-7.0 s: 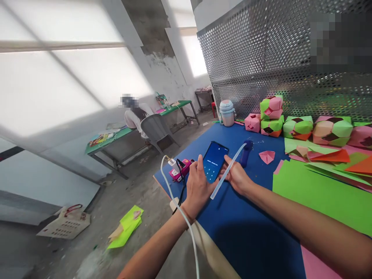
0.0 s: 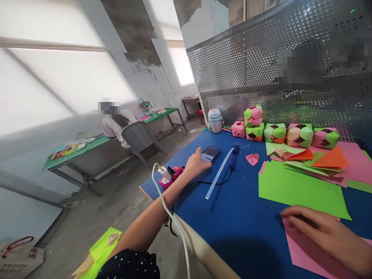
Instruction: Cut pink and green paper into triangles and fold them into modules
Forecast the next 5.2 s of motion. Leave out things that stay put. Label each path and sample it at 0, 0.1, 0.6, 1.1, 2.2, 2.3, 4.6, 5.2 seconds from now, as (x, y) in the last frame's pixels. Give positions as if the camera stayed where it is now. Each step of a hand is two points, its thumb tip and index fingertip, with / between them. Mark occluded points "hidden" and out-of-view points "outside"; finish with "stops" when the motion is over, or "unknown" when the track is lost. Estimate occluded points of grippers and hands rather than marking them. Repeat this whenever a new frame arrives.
black smartphone: (210, 155) (210, 158) (214, 172) (237, 196) (265, 175) (265, 175) (266, 176) (278, 181)
left hand: (211, 164)/(202, 147) (212, 166)/(202, 150) (218, 184)/(205, 164) (222, 197)/(220, 185) (255, 179)/(254, 169) (255, 178)/(255, 169) (256, 179)/(258, 171) (267, 183)/(268, 176)

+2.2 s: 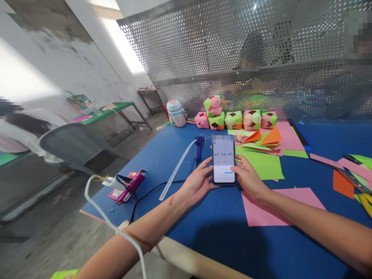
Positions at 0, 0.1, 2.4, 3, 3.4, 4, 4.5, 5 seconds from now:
black smartphone: (224, 160) (224, 160) (226, 161) (234, 164) stops
left hand: (215, 166)/(216, 157) (216, 166)/(216, 157) (216, 166)/(218, 158) (225, 168)/(227, 161) stops
right hand: (230, 167)/(230, 156) (231, 165)/(230, 156) (252, 145)/(251, 136) (241, 156)/(235, 149) (242, 155)/(237, 153) (242, 151)/(240, 156) (241, 154)/(236, 153) (243, 151)/(240, 155)

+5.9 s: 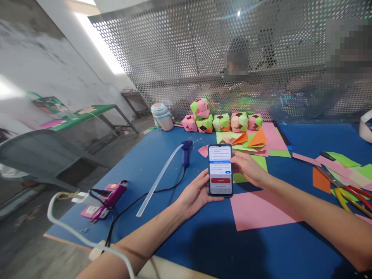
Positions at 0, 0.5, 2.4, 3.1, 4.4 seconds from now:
black smartphone: (220, 170) (217, 168) (216, 164) (215, 165) (155, 162)
right hand: (227, 159)/(220, 155) (223, 170)/(218, 156) (228, 157)/(224, 155) (227, 159)/(224, 157) (218, 176)/(213, 178)

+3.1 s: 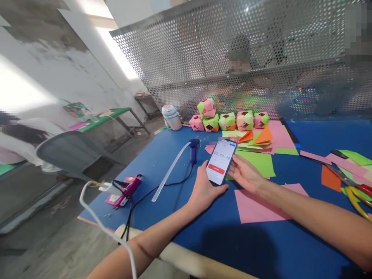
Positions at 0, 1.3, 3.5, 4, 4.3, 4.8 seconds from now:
black smartphone: (221, 161) (166, 158) (170, 149) stops
pink rectangular paper sheet: (271, 204) (271, 204) (273, 202) (277, 205) (281, 201) (275, 190)
left hand: (226, 186)/(209, 160) (171, 169)/(157, 160) (235, 192)/(232, 196) (252, 196)/(251, 195) (250, 196)/(255, 182) (239, 179)/(246, 174)
right hand: (232, 155)/(229, 153) (223, 171)/(219, 173) (297, 188)/(287, 191) (298, 199)/(291, 189) unknown

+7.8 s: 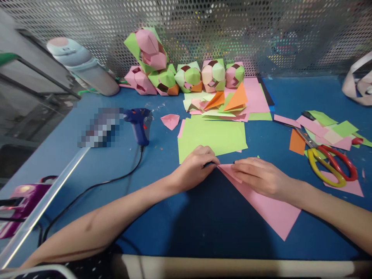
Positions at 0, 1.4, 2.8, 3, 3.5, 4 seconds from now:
pink rectangular paper sheet: (270, 203) (270, 206) (273, 208) (272, 208) (271, 207) (270, 214)
left hand: (215, 163)/(220, 167) (215, 163)/(220, 166) (217, 160)/(220, 165) (215, 158)/(219, 161) (229, 178)/(226, 177) (229, 181)/(235, 177)
right hand: (243, 181)/(230, 174) (242, 184)/(230, 182) (242, 183)/(230, 180) (243, 183)/(232, 179) (253, 190)/(242, 184) (239, 196)/(237, 172)

